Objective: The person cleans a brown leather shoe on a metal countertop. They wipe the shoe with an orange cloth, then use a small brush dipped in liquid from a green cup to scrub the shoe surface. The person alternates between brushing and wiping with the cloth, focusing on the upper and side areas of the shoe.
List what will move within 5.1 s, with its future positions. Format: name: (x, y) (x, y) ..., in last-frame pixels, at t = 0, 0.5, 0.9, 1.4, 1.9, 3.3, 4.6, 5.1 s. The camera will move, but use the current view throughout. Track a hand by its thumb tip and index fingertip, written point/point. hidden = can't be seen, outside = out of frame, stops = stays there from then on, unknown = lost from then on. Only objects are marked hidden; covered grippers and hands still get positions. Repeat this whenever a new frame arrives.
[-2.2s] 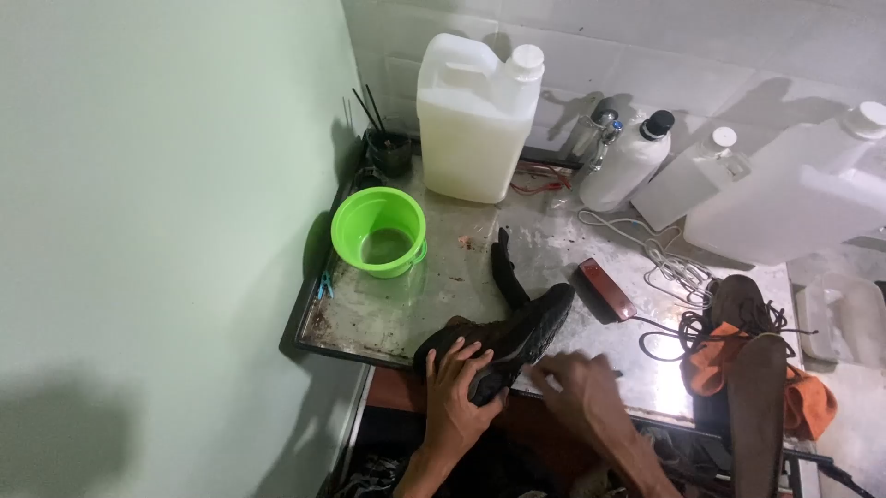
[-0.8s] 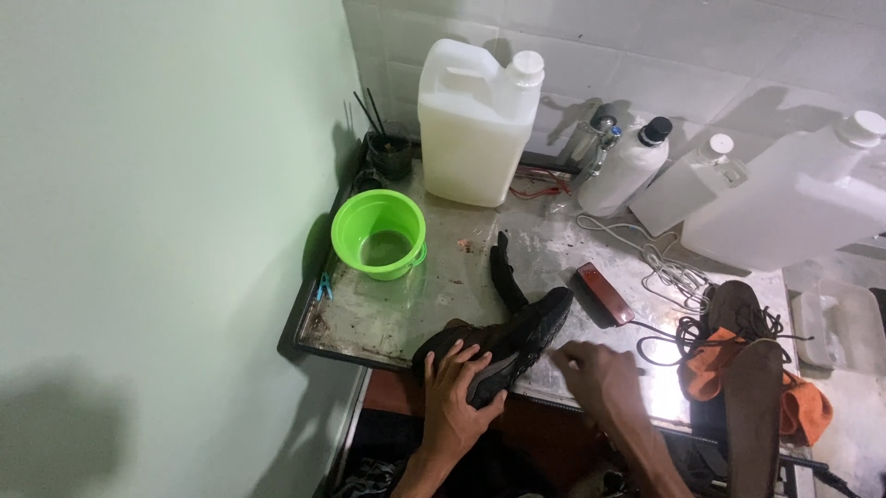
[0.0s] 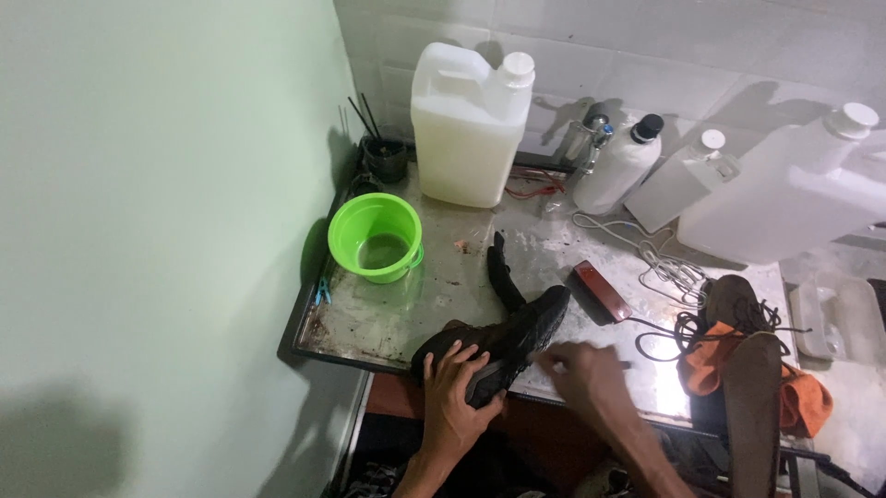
small black brush: (565, 362) (586, 347) (593, 335) (560, 372) (539, 389) (700, 399) (529, 374) (523, 347)
orange cloth: (748, 375) (748, 375) (748, 375) (748, 375) (748, 375) (748, 373) (584, 348) (580, 355)
right hand: (536, 355)/(539, 361) (560, 338)/(564, 347) (569, 325)/(574, 340) (530, 370)/(533, 377) (519, 380)/(520, 394) (687, 379)/(704, 383) (519, 371)/(518, 354) (520, 337)/(512, 342)

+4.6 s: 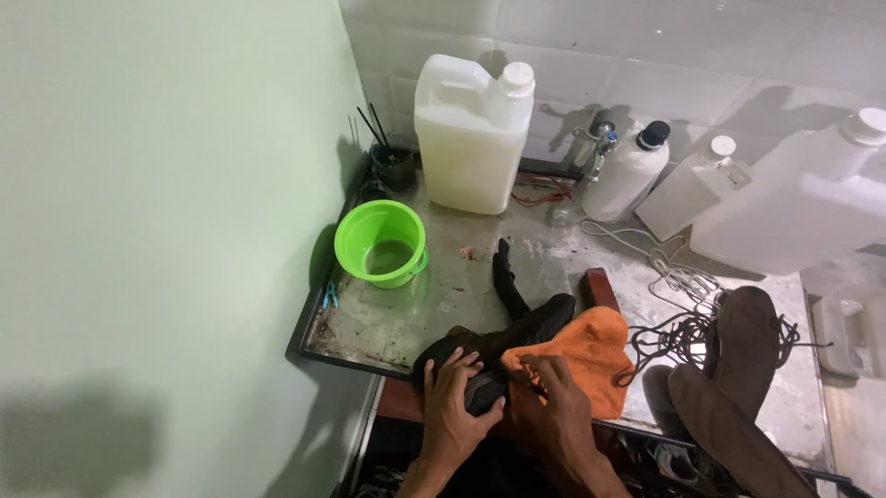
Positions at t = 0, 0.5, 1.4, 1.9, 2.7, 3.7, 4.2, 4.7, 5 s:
small black brush: (529, 385) (525, 357) (497, 380) (569, 307) (551, 359) (572, 371) (576, 358) (566, 363) (545, 401)
orange cloth: (579, 360) (575, 367) (549, 372) (552, 362) (554, 374) (560, 388) (564, 381) (565, 376) (573, 377)
right hand: (520, 382)/(518, 364) (521, 347)/(513, 352) (495, 361)/(510, 369) (562, 308)/(574, 321) (542, 351)/(546, 338) (551, 364)/(547, 373) (561, 359)/(566, 367) (535, 353)/(565, 374) (546, 408)/(544, 373)

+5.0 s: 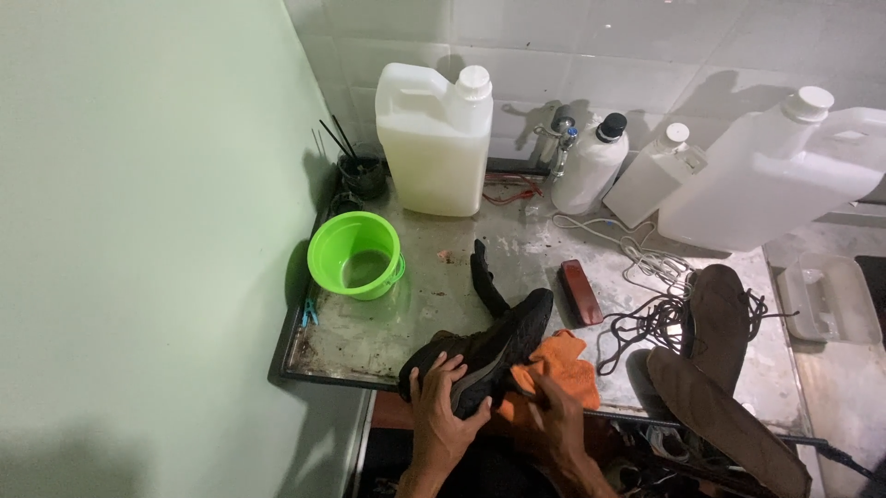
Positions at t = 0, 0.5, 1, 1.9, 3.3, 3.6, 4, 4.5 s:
small black brush: (533, 396) (538, 331) (550, 316) (580, 323) (493, 401) (509, 387) (630, 333) (705, 359)
orange cloth: (556, 371) (544, 363) (538, 359) (556, 365) (545, 376) (549, 378) (584, 355) (684, 339)
left hand: (488, 399)/(468, 372) (486, 398)/(468, 374) (488, 399)/(469, 374) (488, 398)/(469, 372) (486, 404)/(468, 374) (486, 402)/(467, 372) (490, 400)/(469, 379) (443, 369)/(428, 345)
right hand: (534, 403)/(530, 369) (527, 329)/(530, 316) (533, 327)/(536, 318) (565, 324)/(565, 328) (496, 404)/(484, 373) (495, 374)/(489, 372) (619, 322)/(621, 310) (690, 354)/(697, 362)

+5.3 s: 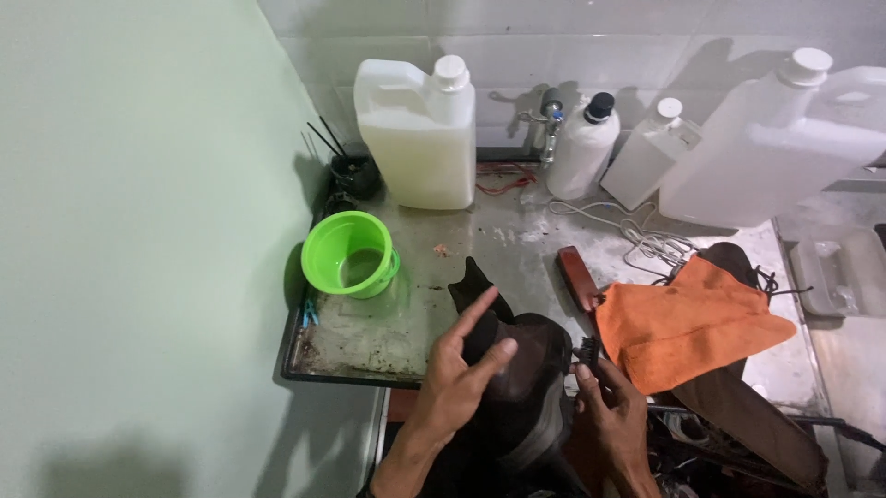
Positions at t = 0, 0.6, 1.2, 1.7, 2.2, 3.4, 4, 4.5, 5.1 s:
brown leather shoe: (521, 380) (564, 361) (579, 354) (492, 381) (470, 383) (585, 372) (555, 365) (546, 366) (560, 372)
small black brush: (597, 373) (626, 354) (671, 344) (401, 254) (351, 246) (679, 378) (621, 405) (620, 393) (638, 400)
left hand: (512, 340)/(495, 289) (590, 371)/(563, 315) (594, 358)/(573, 327) (496, 398)/(484, 367) (466, 385)/(459, 362) (605, 389)/(590, 352) (576, 391)/(567, 352) (563, 396)/(559, 362) (575, 408)/(567, 370)
right hand: (584, 367)/(570, 374) (621, 365)/(608, 338) (676, 368)/(671, 345) (426, 257)/(420, 258) (350, 266)/(364, 270) (665, 388)/(689, 372) (597, 416)/(629, 401) (599, 407)/(629, 390) (615, 422)/(650, 408)

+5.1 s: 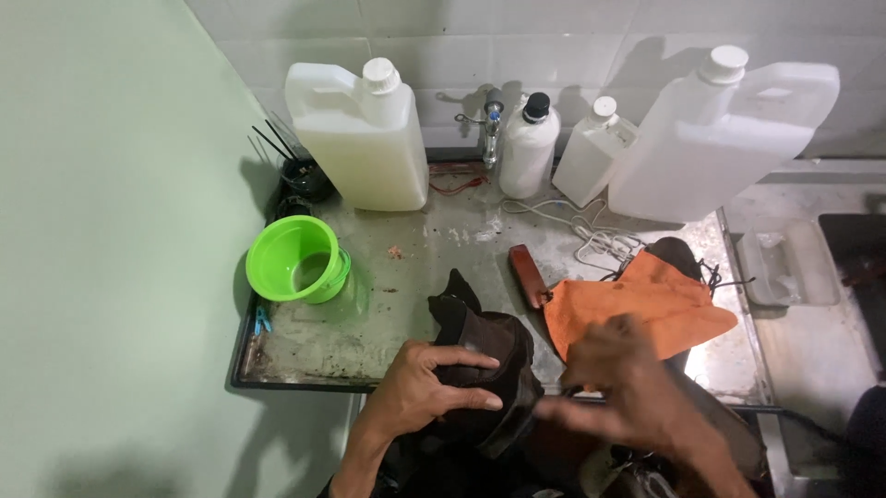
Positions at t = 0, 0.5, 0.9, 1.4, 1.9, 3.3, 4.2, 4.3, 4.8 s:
brown leather shoe: (487, 371) (480, 376) (474, 374) (473, 375) (473, 368) (468, 377) (472, 378) (474, 380) (469, 374)
small black brush: (562, 396) (552, 382) (535, 416) (534, 401) (538, 380) (529, 399) (526, 412) (547, 384) (539, 407)
left hand: (499, 406)/(497, 368) (483, 414)/(483, 377) (476, 419)/(477, 381) (471, 420)/(472, 385) (467, 413)/(470, 376) (459, 422)/(464, 385) (463, 427)/(468, 390) (465, 429)/(470, 392) (457, 421)/(463, 386)
right hand: (537, 419)/(575, 403) (543, 390)/(564, 388) (513, 442)/(535, 428) (511, 422)/(535, 414) (516, 394)/(542, 395) (506, 416)/(531, 416) (506, 433)/(529, 426) (528, 388)/(556, 390) (516, 416)/(549, 421)

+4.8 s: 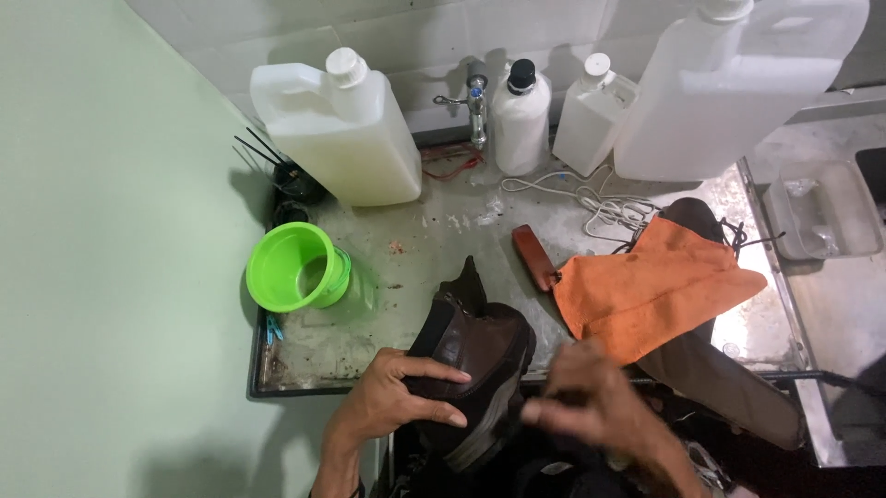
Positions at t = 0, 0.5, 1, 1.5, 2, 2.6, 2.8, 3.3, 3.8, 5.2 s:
brown leather shoe: (472, 372) (471, 365) (463, 358) (454, 360) (452, 366) (451, 368) (451, 367) (456, 369) (460, 375) (454, 367)
small black brush: (547, 401) (533, 418) (531, 384) (531, 355) (524, 364) (529, 366) (517, 397) (524, 393) (532, 373) (509, 404)
left hand: (463, 423)/(467, 385) (463, 418)/(467, 381) (451, 409)/(453, 373) (441, 412)/(440, 378) (438, 427)/(438, 396) (435, 427)/(438, 400) (435, 426)/(437, 398) (440, 427)/(439, 399) (444, 431)/(447, 403) (439, 421)/(439, 392)
right hand: (522, 414)/(559, 414) (508, 438)/(539, 429) (515, 399)/(544, 394) (517, 358)/(539, 363) (501, 374)/(523, 380) (514, 367)/(531, 378) (494, 410)/(520, 408) (500, 405)/(528, 401) (516, 381)/(533, 383) (488, 425)/(511, 412)

